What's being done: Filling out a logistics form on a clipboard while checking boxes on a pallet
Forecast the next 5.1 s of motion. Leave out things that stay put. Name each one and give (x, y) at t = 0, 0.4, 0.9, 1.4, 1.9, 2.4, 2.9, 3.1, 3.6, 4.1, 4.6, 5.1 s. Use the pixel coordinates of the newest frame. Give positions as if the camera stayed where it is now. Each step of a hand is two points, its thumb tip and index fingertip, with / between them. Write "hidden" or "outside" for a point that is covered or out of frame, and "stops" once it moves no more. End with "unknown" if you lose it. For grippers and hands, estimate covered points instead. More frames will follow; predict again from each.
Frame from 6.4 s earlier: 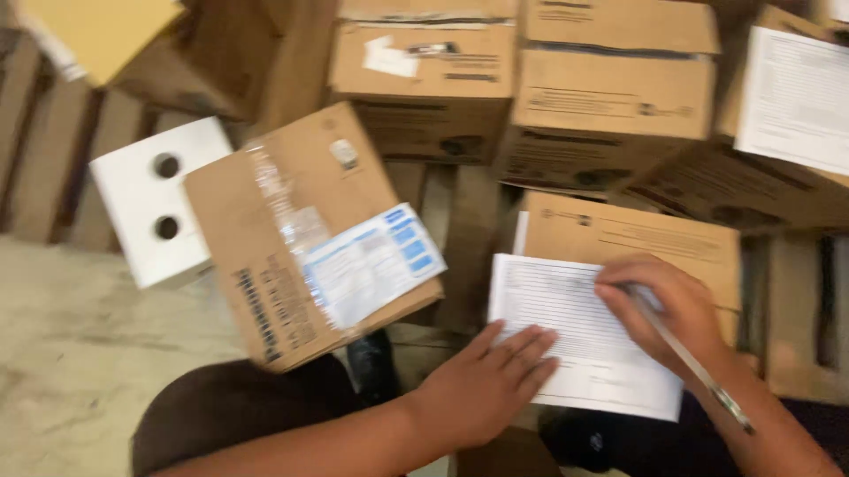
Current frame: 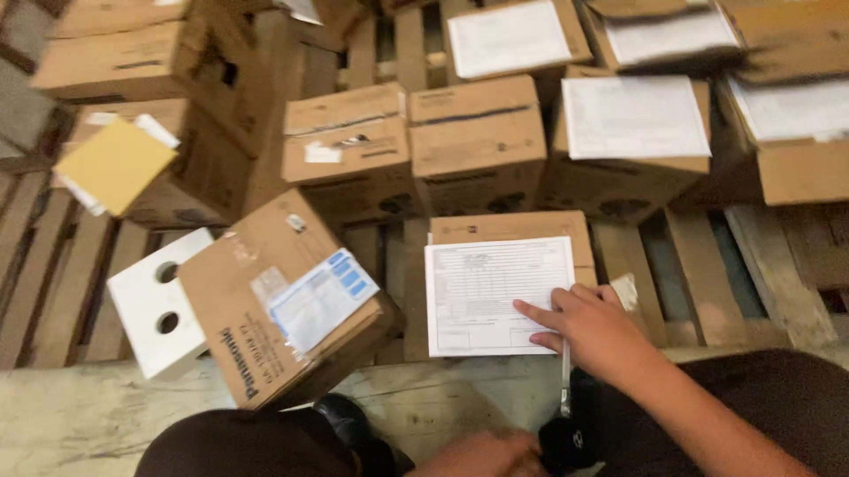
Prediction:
white printed paper form: (500, 297) (525, 305) (512, 317) (500, 314) (501, 317) (499, 317) (498, 316) (498, 317) (498, 317) (497, 314) (473, 332) (468, 334)
clear pen with black cap: (566, 366) (601, 376) (579, 268) (526, 296) (524, 292) (522, 291) (524, 293) (524, 294) (522, 293) (526, 289) (545, 285) (528, 301)
left hand: outside/(538, 463) (486, 412)/(508, 377) (475, 372)/(495, 343) (482, 369)/(490, 346) (480, 375)/(490, 347) (477, 372)/(488, 348) (478, 371)/(488, 347) (479, 371)/(488, 346) (476, 369)/(486, 348) (479, 365)/(487, 343) (462, 391)/(468, 348) (459, 388)/(464, 350)
right hand: (534, 341)/(517, 305) (560, 347)/(543, 300) (510, 258)/(504, 252) (467, 295)/(477, 292) (469, 299)/(478, 297) (467, 299)/(480, 297) (469, 303)/(479, 303) (469, 302)/(481, 301) (467, 300)/(482, 300) (469, 298)/(478, 297) (485, 294)/(489, 289) (470, 302)/(483, 300)

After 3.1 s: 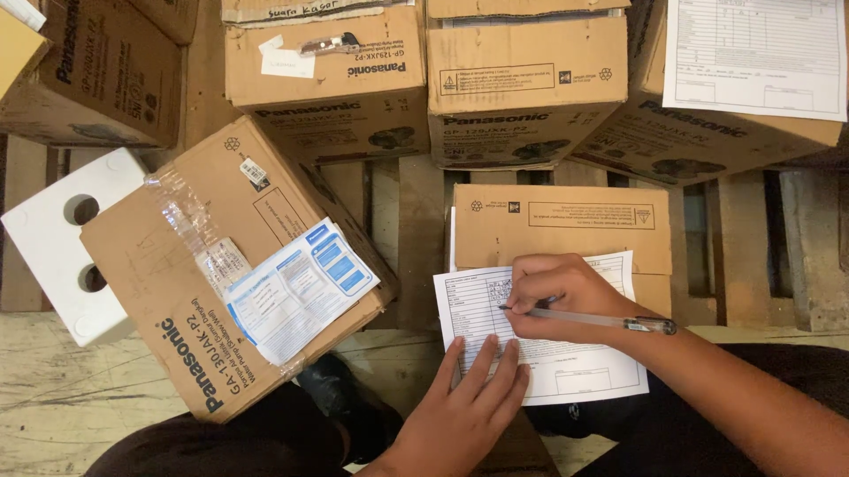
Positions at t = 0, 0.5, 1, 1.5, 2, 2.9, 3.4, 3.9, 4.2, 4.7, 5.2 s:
white printed paper form: (540, 333) (540, 332) (541, 331) (501, 342) (495, 344) stops
clear pen with black cap: (588, 318) (587, 318) (594, 313) (631, 322) (597, 333) (593, 326) (594, 325) (595, 325) (597, 325) (597, 326) (622, 304)
left hand: (514, 404)/(524, 370) (509, 402)/(522, 372) (514, 398)/(525, 369) (485, 417)/(495, 364) (482, 415)/(489, 365) (481, 409)/(488, 367) (480, 412)/(487, 365) (481, 412)/(488, 366) (481, 414)/(488, 366) (482, 420)/(489, 368) (479, 408)/(493, 369)
right hand: (507, 315)/(525, 319) (505, 314)/(527, 318) (508, 311)/(522, 313) (535, 314)/(546, 313) (510, 319)/(530, 321) (508, 321)/(532, 323) (510, 320)/(530, 324) (512, 318)/(529, 322) (515, 317)/(536, 321) (511, 320)/(536, 320) (522, 309)/(553, 312)

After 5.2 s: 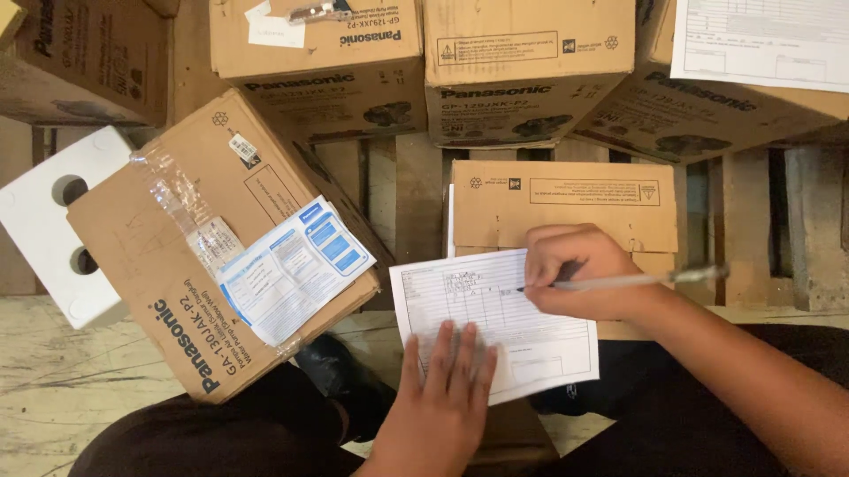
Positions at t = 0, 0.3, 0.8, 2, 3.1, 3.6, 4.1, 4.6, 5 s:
white printed paper form: (495, 326) (557, 342) (511, 267) (546, 253) stops
clear pen with black cap: (626, 281) (827, 212) outside (638, 315) (618, 247) (619, 239) stops
left hand: (478, 386)/(493, 348) (484, 396)/(516, 354) (487, 339)/(535, 302) (486, 345)/(518, 313) (501, 343)/(511, 289) (502, 338)/(511, 288) (501, 337)/(510, 288) (500, 335)/(511, 288) (495, 333)/(510, 288)
right hand: (523, 287)/(555, 290) (705, 198)/(742, 207) (703, 196)/(737, 207) (573, 264)/(553, 222) (528, 243)/(538, 244) (529, 243)/(545, 245) (529, 243)/(550, 247) (542, 241)/(558, 245) (536, 244)/(552, 248)

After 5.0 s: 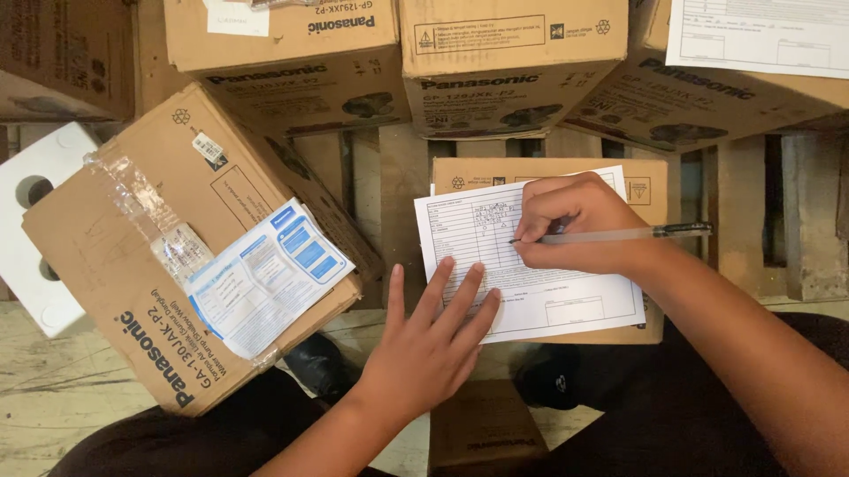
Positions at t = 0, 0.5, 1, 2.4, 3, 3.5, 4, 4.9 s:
white printed paper form: (528, 256) (528, 256) (527, 257) (497, 270) stops
clear pen with black cap: (610, 236) (608, 237) (607, 241) (614, 258) (612, 257) (612, 258) (625, 246) (624, 250)
left hand: (481, 340)/(495, 294) (481, 340)/(495, 295) (481, 341)/(494, 296) (447, 355)/(474, 308) stops

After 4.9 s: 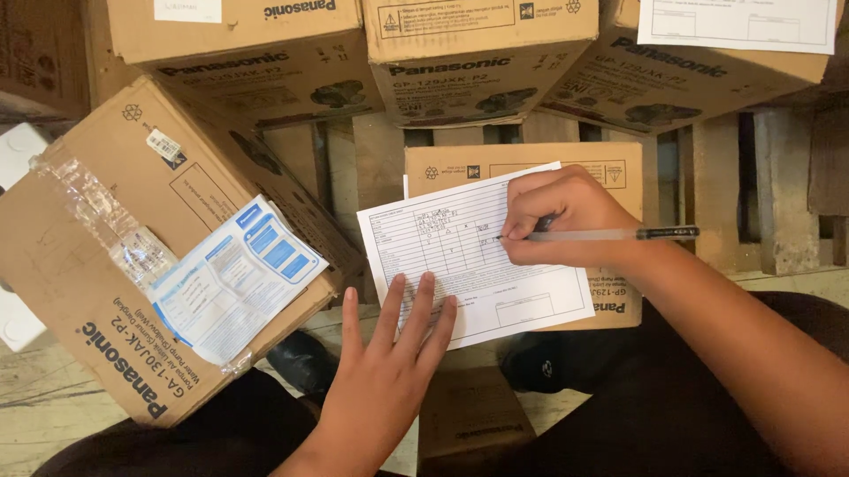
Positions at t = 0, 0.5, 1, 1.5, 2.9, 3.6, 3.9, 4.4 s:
white printed paper form: (475, 260) (475, 259) (475, 259) (474, 258) (472, 257) (473, 261) (490, 262) (497, 259)
clear pen with black cap: (598, 235) (602, 234) (603, 235) (604, 237) (610, 238) (643, 190) (572, 301) (573, 290)
right hand: (502, 243)/(526, 245) (503, 245)/(529, 248) (505, 246)/(533, 245) (509, 245)/(539, 247) (518, 242)/(542, 244) (525, 206)/(553, 209) (508, 250)/(473, 225) (539, 229)/(479, 217)

